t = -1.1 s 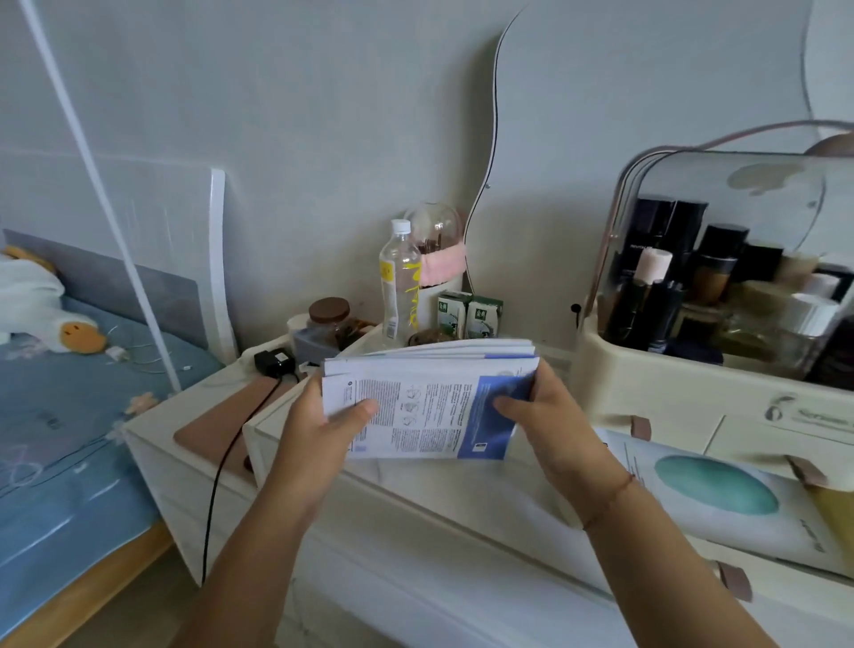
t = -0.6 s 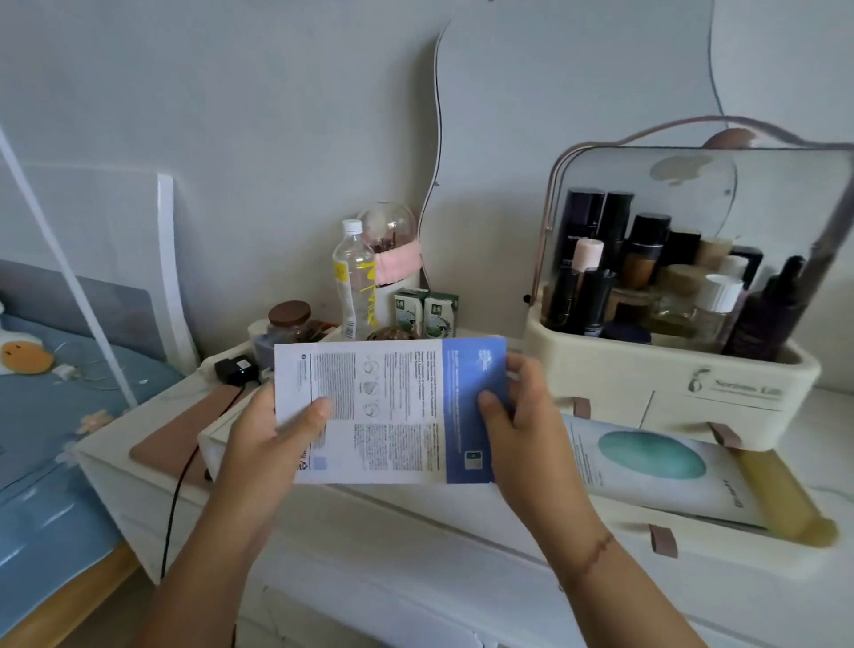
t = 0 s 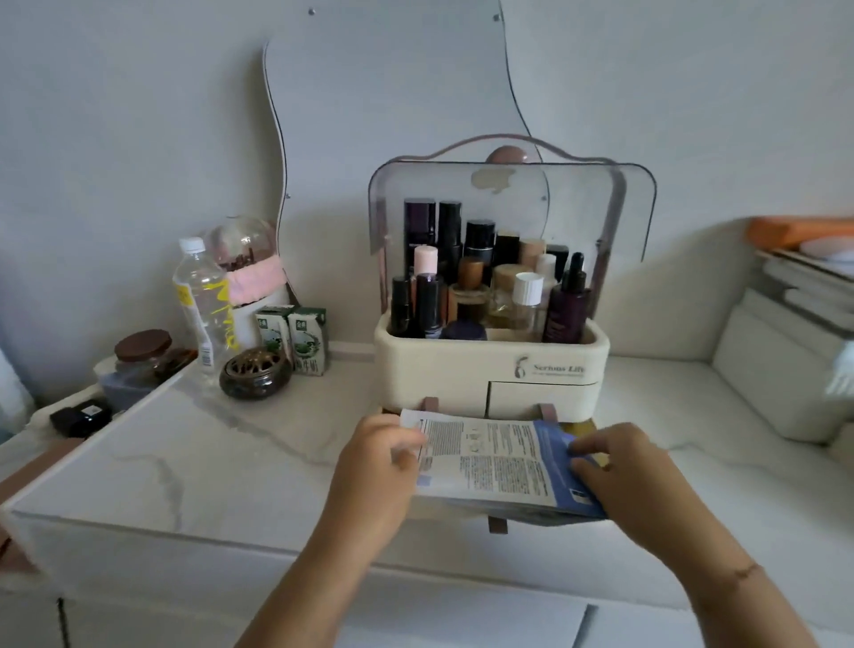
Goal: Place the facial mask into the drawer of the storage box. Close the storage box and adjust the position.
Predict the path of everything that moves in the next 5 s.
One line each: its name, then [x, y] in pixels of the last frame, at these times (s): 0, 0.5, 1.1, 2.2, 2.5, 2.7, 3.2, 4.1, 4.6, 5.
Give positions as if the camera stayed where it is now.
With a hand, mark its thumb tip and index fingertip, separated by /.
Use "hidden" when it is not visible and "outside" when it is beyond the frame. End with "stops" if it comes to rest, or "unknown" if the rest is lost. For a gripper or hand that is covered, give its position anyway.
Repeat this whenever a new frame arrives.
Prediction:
cream cosmetics storage box with clear lid: [494, 341] [494, 341] [496, 344] [492, 327] stops
left hand: [405, 438]/[428, 430] [468, 465]/[440, 429] [467, 512]/[461, 490] [406, 434]/[404, 393] [416, 394]/[372, 358] [388, 275]/[363, 248] [424, 306]/[412, 281] [436, 296]/[427, 269] [434, 301]/[429, 282] [423, 297]/[416, 276]
right hand: [577, 453]/[563, 455] [540, 438]/[541, 434] [517, 511]/[506, 468] [557, 433]/[571, 411] [559, 413]/[603, 373] [598, 297]/[646, 255] [550, 310]/[571, 290] [553, 297]/[569, 270] [512, 276]/[507, 262] [474, 246]/[478, 228]

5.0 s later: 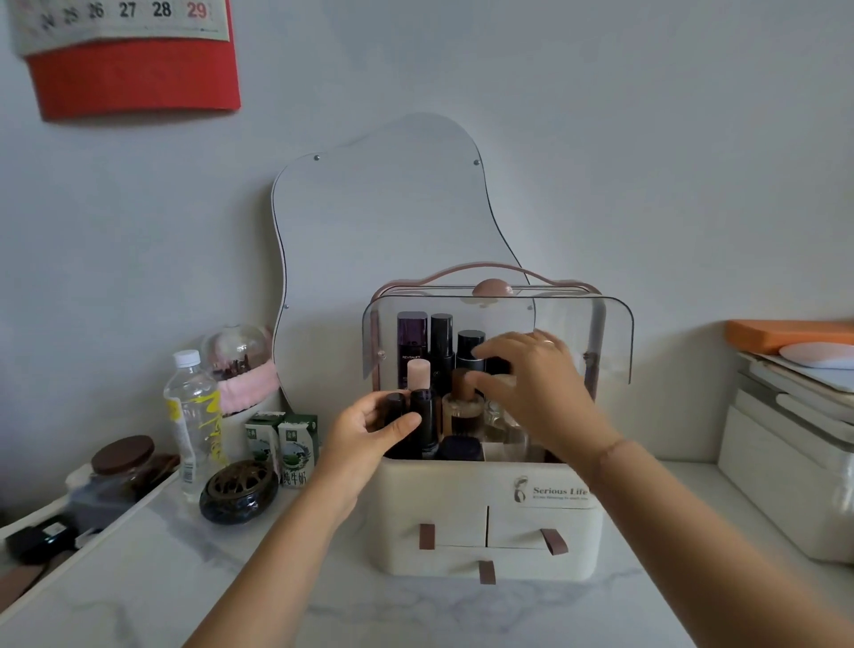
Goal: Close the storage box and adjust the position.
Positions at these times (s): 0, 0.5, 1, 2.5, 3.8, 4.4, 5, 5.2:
cream cosmetics storage box with clear lid: [490, 444] [490, 442] [489, 443] [490, 438] [695, 439] [678, 425] [667, 412] [667, 413]
left hand: [417, 419]/[411, 393] [402, 425]/[401, 402] [398, 435]/[396, 412] [394, 452]/[376, 412] [637, 524]/[575, 447] [627, 504]/[580, 448] [621, 494]/[575, 444] [618, 494]/[574, 445]
right hand: [466, 368]/[470, 347] [457, 376]/[455, 365] [407, 363]/[421, 368] [581, 466]/[591, 416] [779, 508]/[764, 502] [746, 502]/[781, 522] [744, 481]/[771, 511] [743, 484]/[764, 511]

